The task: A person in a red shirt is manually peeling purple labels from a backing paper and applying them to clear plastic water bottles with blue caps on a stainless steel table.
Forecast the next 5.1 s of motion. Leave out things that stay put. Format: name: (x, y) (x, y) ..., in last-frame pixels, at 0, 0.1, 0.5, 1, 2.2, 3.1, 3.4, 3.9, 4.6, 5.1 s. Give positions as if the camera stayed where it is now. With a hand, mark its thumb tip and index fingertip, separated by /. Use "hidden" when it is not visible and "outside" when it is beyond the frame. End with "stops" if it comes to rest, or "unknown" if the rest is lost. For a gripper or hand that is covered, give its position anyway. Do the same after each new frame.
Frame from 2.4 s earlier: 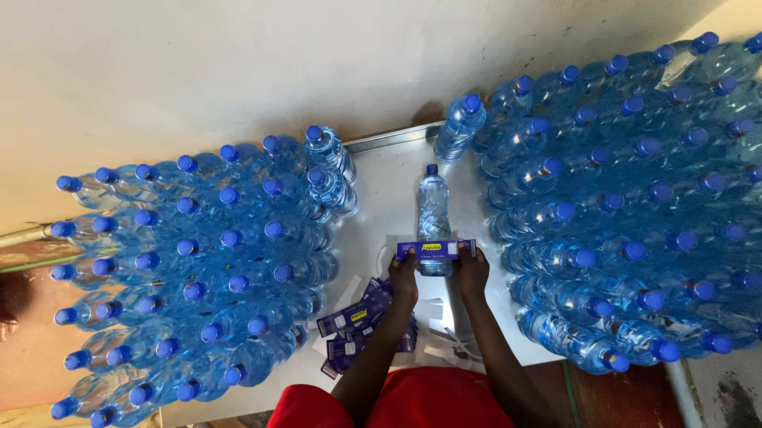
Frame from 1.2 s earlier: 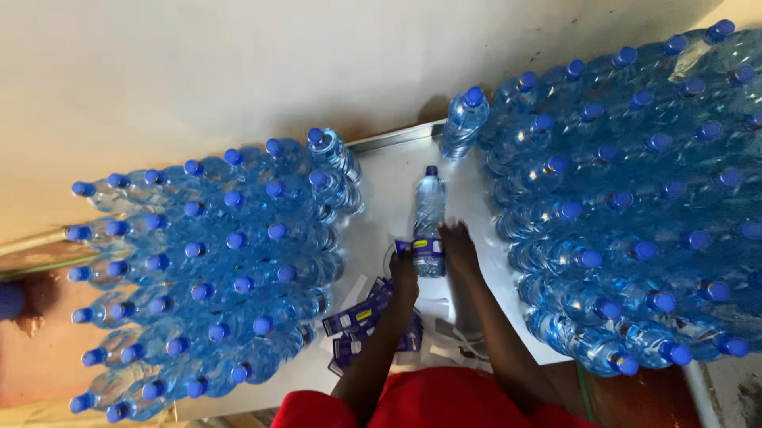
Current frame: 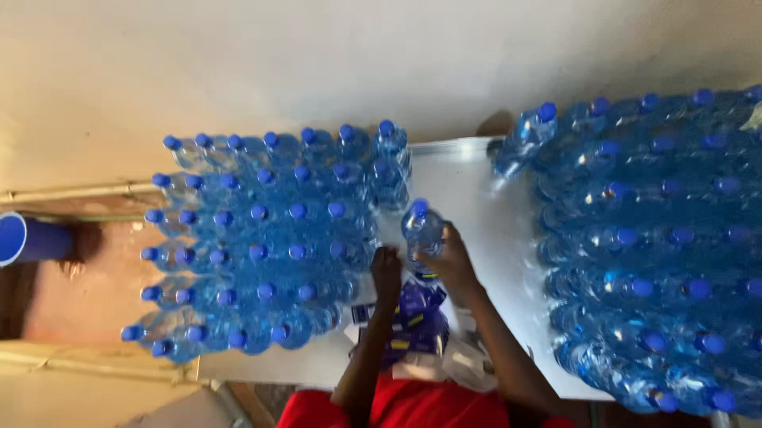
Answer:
clear water bottle with blue cap: (423, 235) (413, 236) (388, 214) stops
purple bottle label: hidden hidden hidden (427, 295) (430, 293) (460, 334) (465, 347) (486, 322) (519, 354) (523, 343)
left hand: (390, 246)/(392, 250) (391, 271)/(390, 268) (408, 280)/(404, 276) (423, 303)/(417, 292) (427, 310)/(421, 281) (455, 307)/(452, 313) (477, 322)/(479, 321) (464, 294)/(463, 301) (531, 334)/(532, 339) (525, 332)/(534, 330)
right hand: (410, 257)/(426, 219) (398, 245)/(418, 214) (372, 227)/(396, 190) (432, 285)/(448, 280) (426, 309)/(437, 294) (478, 326)/(474, 326) (482, 333)/(478, 337) (497, 331)/(496, 331) (555, 348)/(548, 343) (540, 342)/(543, 311)

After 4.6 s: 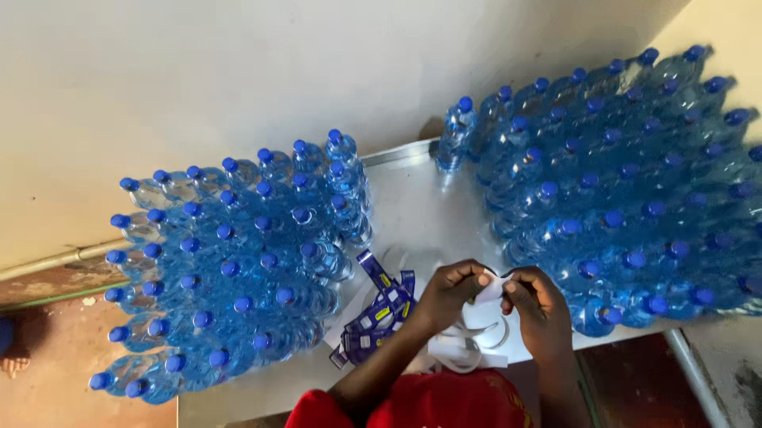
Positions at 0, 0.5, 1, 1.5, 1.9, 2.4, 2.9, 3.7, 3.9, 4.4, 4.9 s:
clear water bottle with blue cap: (456, 136) (456, 136) (456, 136) (456, 136) (456, 136) (456, 136) (459, 130) (438, 202) stops
purple bottle label: (483, 304) (482, 291) (431, 239) (424, 227) (423, 226) (460, 264) (498, 263) (440, 218) (436, 233) (436, 246) (432, 240)
white backing paper strip: hidden hidden (474, 288) (455, 314) (445, 302) hidden hidden hidden hidden hidden hidden
left hand: (487, 282)/(491, 288) (481, 279)/(489, 278) (384, 226)/(392, 223) (401, 219)/(409, 218) (407, 222)/(413, 218) (447, 293)/(455, 245) (477, 150)/(441, 118) (450, 228)/(435, 220) (428, 220)/(423, 221) (407, 235)/(411, 239) (402, 227)/(405, 236)
right hand: (510, 289)/(505, 290) (495, 283)/(493, 259) (494, 293)/(500, 279) (461, 299)/(493, 260) (443, 294)/(447, 275) (483, 244)/(483, 235) (513, 259)/(528, 254) (455, 219)/(459, 220) (457, 228)/(457, 231) (461, 241)/(462, 247) (457, 235)/(459, 241)

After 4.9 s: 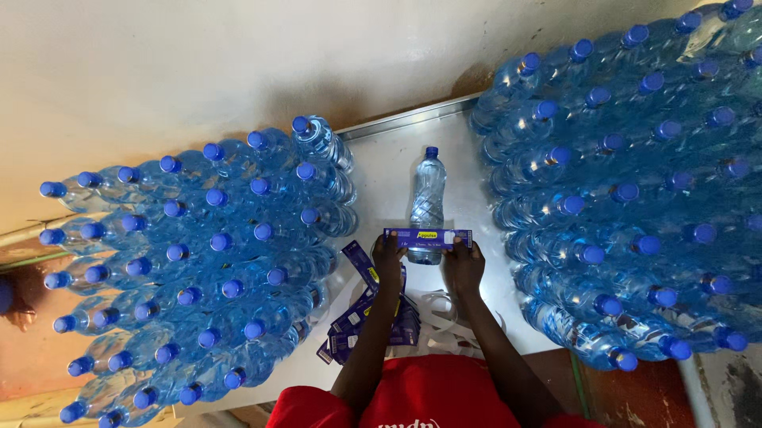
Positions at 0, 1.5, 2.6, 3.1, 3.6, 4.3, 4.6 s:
clear water bottle with blue cap: (427, 203) (418, 213) (413, 234) (360, 149) stops
purple bottle label: (427, 238) (415, 238) (418, 283) (389, 223) (360, 162) hidden hidden
purple bottle label: hidden hidden hidden hidden (368, 259) (390, 283) (412, 287)
left hand: (393, 224)/(396, 230) (411, 253)/(407, 243) (401, 243)/(412, 243) (373, 258)/(356, 260) (364, 265)/(354, 259) (389, 267)/(395, 267) (402, 272)/(416, 270)
right hand: (456, 236)/(458, 243) (439, 212)/(411, 237) (390, 250)/(422, 214) (338, 158)/(368, 114) (369, 248)/(380, 228) (410, 249)/(408, 240) (428, 277)/(421, 259)

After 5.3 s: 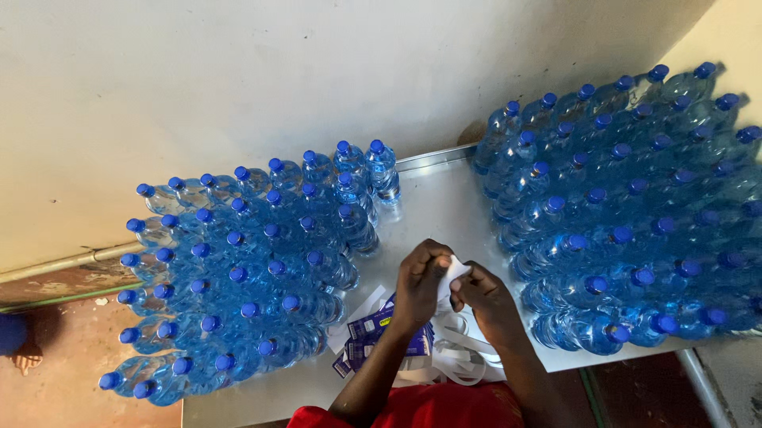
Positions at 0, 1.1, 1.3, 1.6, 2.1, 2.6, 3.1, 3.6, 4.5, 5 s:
clear water bottle with blue cap: (517, 189) (517, 189) (517, 189) (517, 189) (517, 189) (517, 189) (517, 189) (517, 189) (517, 189) (487, 199)
purple bottle label: (451, 277) (459, 270) (458, 269) (536, 242) (502, 289) (457, 266) (471, 268) (409, 190) (508, 285) (480, 285)
white backing paper strip: hidden hidden hidden hidden hidden hidden (511, 278) (495, 355) hidden hidden
left hand: (446, 258)/(453, 266) (468, 271)/(449, 259) (441, 253)/(441, 260) (447, 289)/(448, 295) (491, 283)/(492, 291) (484, 278)/(491, 287) (473, 275)/(483, 284) (371, 199)/(383, 204) (497, 206)/(496, 187) (501, 215)/(483, 191)
right hand: (456, 287)/(452, 292) (466, 276)/(464, 280) (468, 276)/(467, 278) (579, 254)/(583, 252) (518, 285)/(506, 285) (500, 292)/(510, 276) (520, 291)/(526, 287) (501, 359)/(511, 363) (550, 300)/(547, 293) (511, 294)/(510, 297)

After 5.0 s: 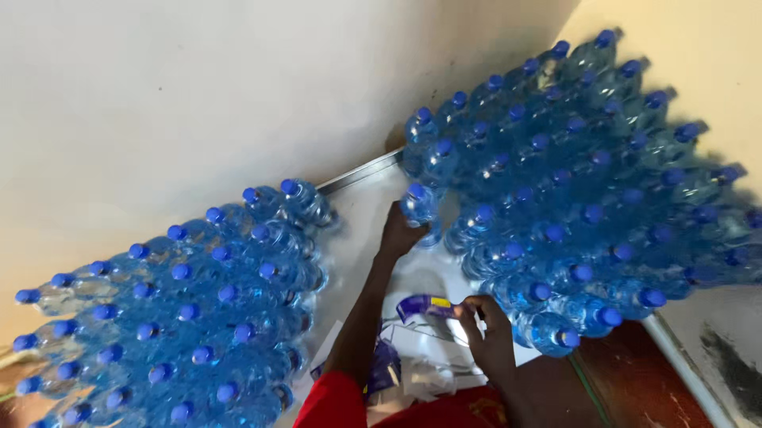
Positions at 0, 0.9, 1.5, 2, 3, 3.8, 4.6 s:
clear water bottle with blue cap: (420, 210) (394, 256) (394, 256) (394, 256) (398, 269) (415, 245) (306, 239)
purple bottle label: (429, 308) (390, 292) (394, 288) (393, 290) (395, 291) (398, 291) hidden
left hand: (437, 225)/(416, 201) (373, 276)/(371, 291) (376, 274)/(375, 284) (379, 272)/(379, 277) (380, 270)/(381, 288) (414, 306)/(382, 278) (333, 329)/(323, 325)
right hand: (460, 312)/(460, 313) (419, 286)/(420, 287) (422, 279)/(424, 286) (416, 279)/(418, 284) (393, 252)/(399, 262) (414, 249)/(398, 249) (290, 259)/(297, 213)

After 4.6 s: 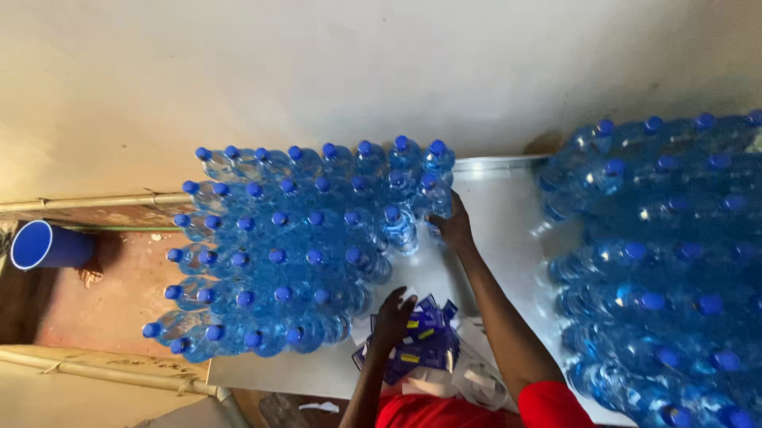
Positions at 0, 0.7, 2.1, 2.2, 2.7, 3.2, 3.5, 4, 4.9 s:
purple bottle label: hidden (442, 316) (483, 345) (492, 347) (535, 316) (565, 350) (551, 345) (504, 291) (528, 303)
white backing paper strip: hidden hidden hidden hidden hidden hidden hidden (531, 332) (486, 333)
left hand: (421, 291)/(407, 285) (436, 332)/(435, 312) (491, 317)/(486, 311) (497, 320)/(497, 315) (474, 293)/(477, 297) (524, 340)/(526, 322) (564, 353)/(555, 355) (482, 276)/(480, 283) (488, 282)/(502, 283)
right hand: (414, 212)/(436, 174) (449, 294)/(453, 284) (510, 335)/(505, 333) (505, 335)/(499, 337) (560, 334)/(558, 336) (592, 368)/(583, 368) (573, 364)/(571, 340) (565, 346)/(555, 347) (491, 341)/(500, 315)

